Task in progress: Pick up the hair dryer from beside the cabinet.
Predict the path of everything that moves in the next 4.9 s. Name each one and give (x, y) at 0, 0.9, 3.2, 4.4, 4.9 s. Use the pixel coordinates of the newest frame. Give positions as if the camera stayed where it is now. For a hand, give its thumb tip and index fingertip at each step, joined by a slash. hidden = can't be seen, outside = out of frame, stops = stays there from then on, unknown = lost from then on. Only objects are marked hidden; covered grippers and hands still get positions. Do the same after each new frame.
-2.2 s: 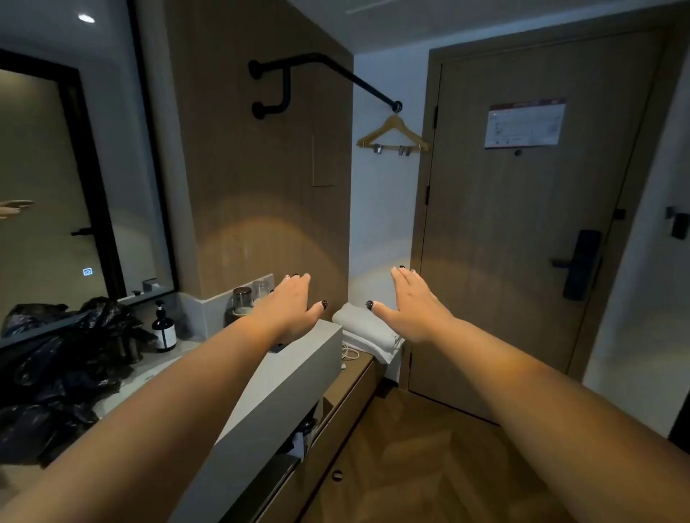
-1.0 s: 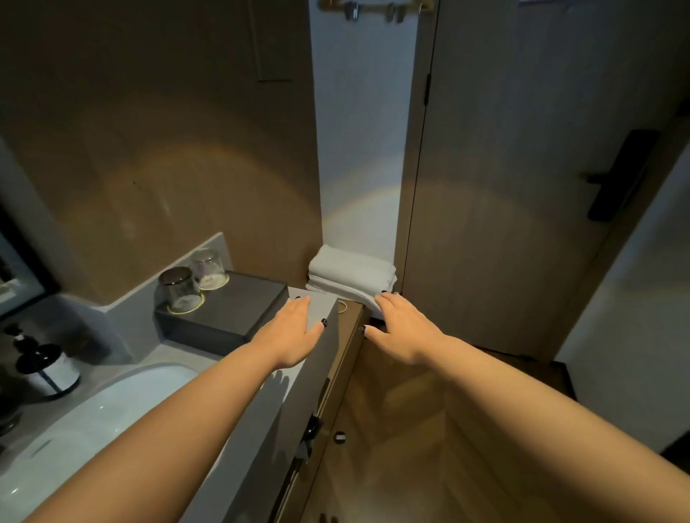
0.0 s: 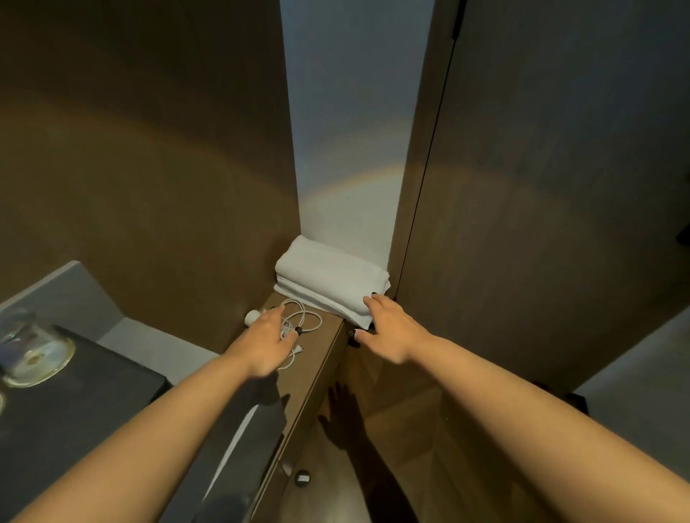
white hair dryer: (253, 318) (253, 318) (316, 264) (344, 249) (337, 251)
left hand: (296, 326)/(282, 300) (289, 288)/(271, 279) (335, 277)/(315, 270) (277, 285)/(271, 290) (285, 248)/(289, 251)
right hand: (352, 328)/(364, 291) (331, 268)/(334, 254) (310, 248)/(323, 258) (354, 241)/(352, 245) (347, 244)/(348, 251)

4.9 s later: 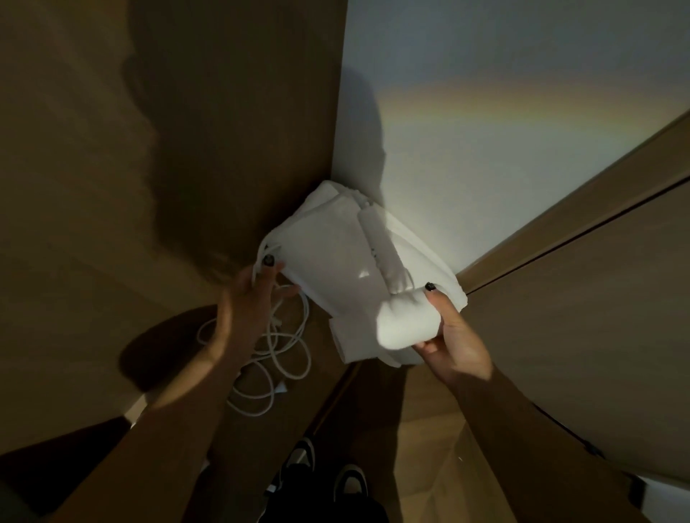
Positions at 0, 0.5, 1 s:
white hair dryer: (392, 310) (348, 328) (321, 341)
left hand: (273, 263)/(283, 265) (313, 256)/(325, 269) (324, 258)/(308, 255)
right hand: (420, 290)/(415, 296) (374, 323)/(378, 316) (332, 365)/(348, 324)

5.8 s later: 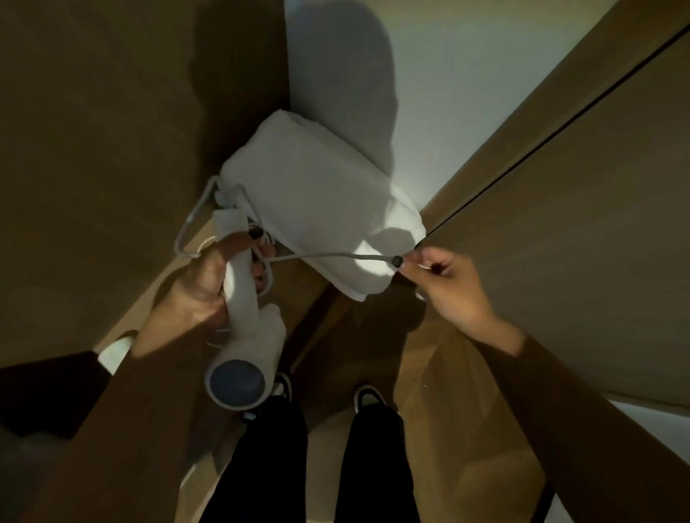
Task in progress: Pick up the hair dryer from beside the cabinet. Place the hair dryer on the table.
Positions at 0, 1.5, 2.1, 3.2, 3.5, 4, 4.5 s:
white hair dryer: (246, 332) outside outside hidden hidden hidden hidden
left hand: (260, 237)/(261, 241) outside outside unknown
right hand: (399, 262)/(397, 264) outside outside unknown

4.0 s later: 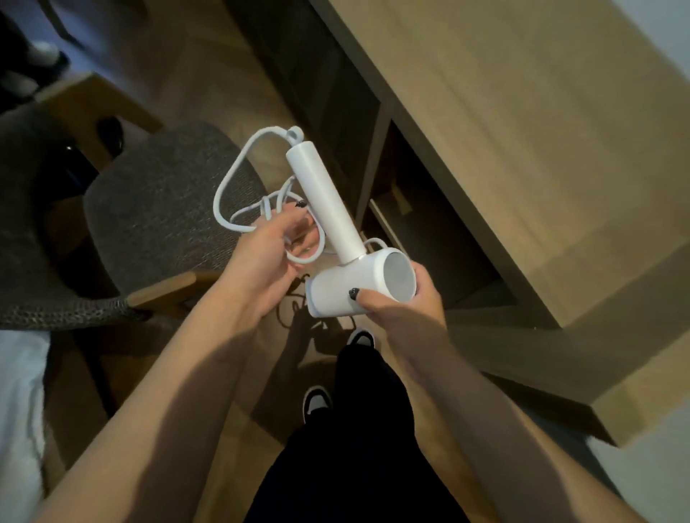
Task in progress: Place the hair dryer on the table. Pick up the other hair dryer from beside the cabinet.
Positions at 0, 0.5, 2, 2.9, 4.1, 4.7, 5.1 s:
white hair dryer: (348, 266) (370, 77) outside outside outside hidden hidden
left hand: (308, 212)/(311, 206) (339, 36)/(341, 27) outside outside (506, 243)/(542, 269) (377, 457)/(420, 500) outside
right hand: (351, 289)/(383, 258) (388, 99)/(406, 100) outside/(543, 2) outside/(560, 17) (478, 295)/(499, 338) (348, 482)/outside outside

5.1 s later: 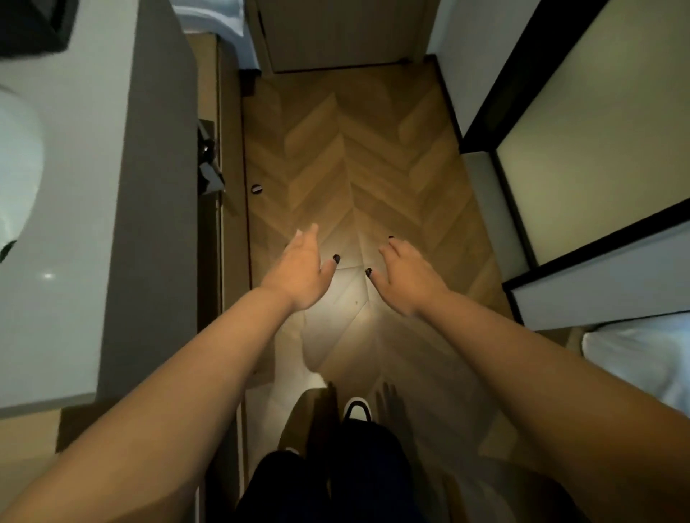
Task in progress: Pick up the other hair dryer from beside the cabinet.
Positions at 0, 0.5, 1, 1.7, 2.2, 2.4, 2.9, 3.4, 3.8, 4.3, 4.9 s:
white hair dryer: hidden hidden hidden (146, 105) (146, 105) (146, 105) (146, 105) (146, 105) (145, 110) (158, 94) (164, 85)
left hand: (335, 256)/(312, 220) (340, 150)/(325, 130) (304, 53)/(289, 47) outside outside outside (141, 0)/(130, 21) (168, 63)/(140, 73) (161, 83)/(149, 88) (158, 71)/(151, 74) (155, 64)/(149, 65)
right hand: (371, 268)/(383, 244) (368, 162)/(385, 143) (330, 66)/(341, 56) outside outside outside outside (153, 9)/(154, 18) (150, 21)/(158, 30) (156, 32)/(155, 36) (169, 62)/(167, 61)

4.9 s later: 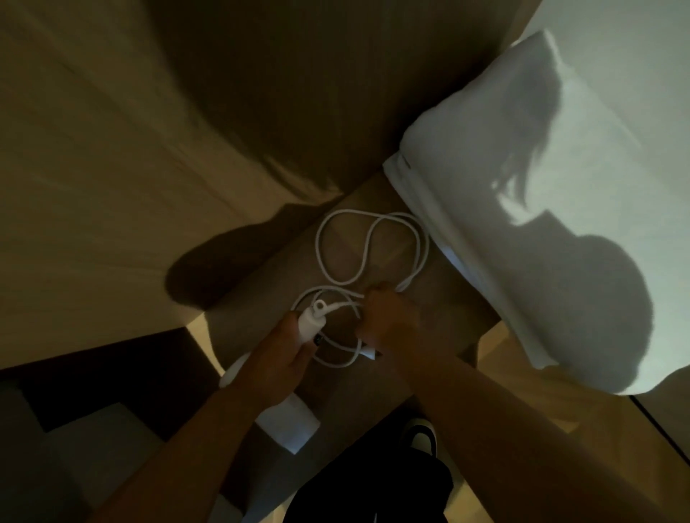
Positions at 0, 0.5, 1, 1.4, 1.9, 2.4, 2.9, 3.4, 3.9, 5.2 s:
white hair dryer: (278, 394) (278, 417) (297, 435) (293, 450) outside outside outside outside outside outside
left hand: (313, 339)/(310, 321) (309, 366)/(308, 339) (314, 382)/(300, 321) (339, 427)/(307, 324) (362, 470)/(334, 510) (220, 378)/(179, 424) (290, 382)/(265, 443) outside outside outside
right hand: (357, 323)/(368, 295) (351, 341)/(361, 335) (385, 351)/(399, 349) (412, 402)/(410, 410) (435, 458)/(436, 407) (501, 286)/(523, 280) (463, 221)/(458, 254) (388, 400)/(402, 433) outside outside

